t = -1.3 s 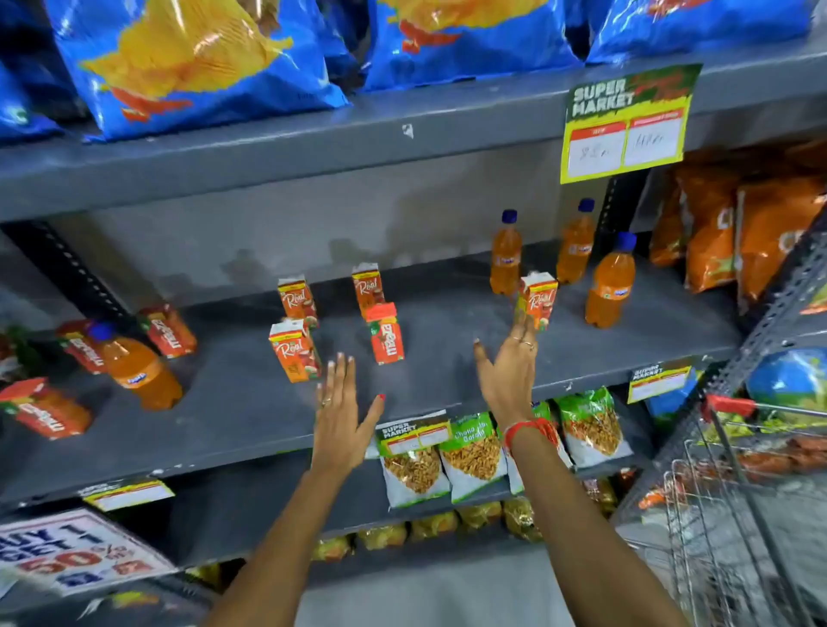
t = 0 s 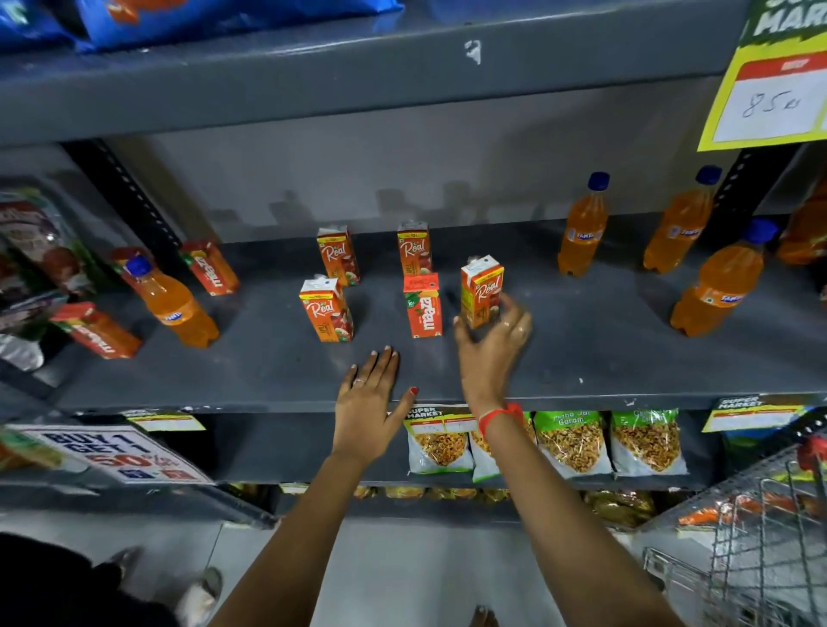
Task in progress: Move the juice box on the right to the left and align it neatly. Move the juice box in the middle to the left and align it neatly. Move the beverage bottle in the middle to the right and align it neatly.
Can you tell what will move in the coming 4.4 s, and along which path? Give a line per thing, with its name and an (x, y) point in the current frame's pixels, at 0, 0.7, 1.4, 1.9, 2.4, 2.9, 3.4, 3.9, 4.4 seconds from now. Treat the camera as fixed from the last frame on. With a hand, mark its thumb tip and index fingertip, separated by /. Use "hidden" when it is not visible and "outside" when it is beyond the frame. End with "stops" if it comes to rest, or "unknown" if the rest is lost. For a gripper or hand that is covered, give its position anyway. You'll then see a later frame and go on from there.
red Maaza juice box: (423, 305) (413, 321) (239, 300) stops
orange Fanta bottle with blue cap: (174, 304) (174, 304) (174, 304) (174, 304) (205, 319) (457, 316) (624, 279) (621, 289) (621, 289)
left hand: (413, 383)/(394, 357) (360, 387)/(340, 357) (192, 382)/(194, 360) (193, 384)/(190, 362) (202, 394)/(194, 367) (342, 385)/(334, 369) (359, 385)/(346, 363) stops
right hand: (457, 317)/(498, 297) (393, 342)/(423, 322) (221, 322)/(255, 302) (152, 326)/(193, 293) (166, 343)/(206, 313) (412, 332)/(452, 323) (587, 289)/(631, 286) (529, 307)/(575, 277) (473, 316)/(483, 289)

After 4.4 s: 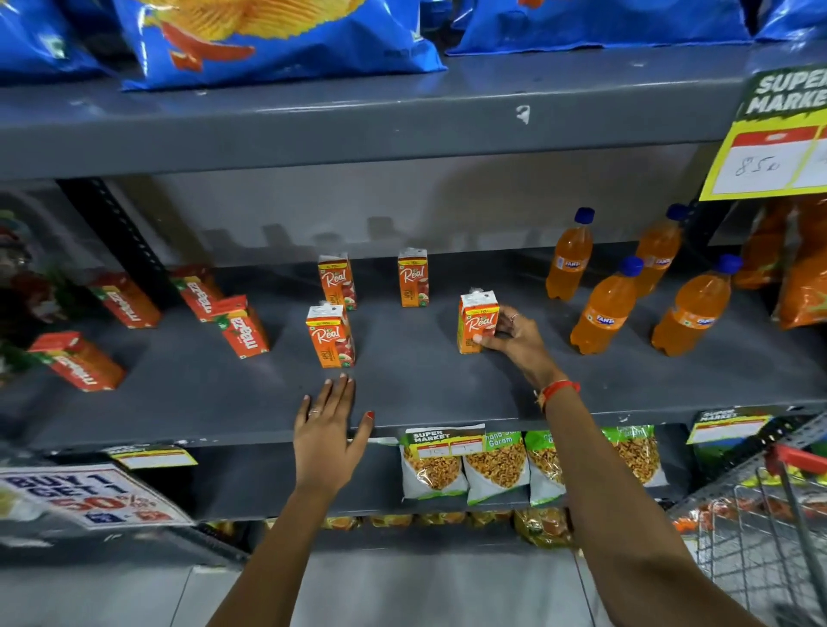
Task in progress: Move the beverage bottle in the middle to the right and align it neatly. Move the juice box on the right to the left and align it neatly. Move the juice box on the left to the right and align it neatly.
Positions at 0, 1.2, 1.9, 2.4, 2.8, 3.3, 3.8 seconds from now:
Real juice box with white top: (478, 322) (421, 327) stops
red Maaza juice box: (240, 326) (240, 326) (200, 335) (163, 344) (175, 349) (184, 353) (184, 353)
left hand: (369, 410)/(349, 386) (214, 423)/(204, 398) (151, 422)/(143, 398) (111, 350)/(160, 352) (116, 352)/(166, 343) (142, 386)/(154, 369) (376, 319)/(384, 308)
right hand: (475, 340)/(481, 314) (286, 403)/(287, 373) (191, 352)/(208, 322) (164, 335)/(188, 326) (156, 339)/(171, 335) (287, 368)/(293, 355) (444, 312)/(439, 308)

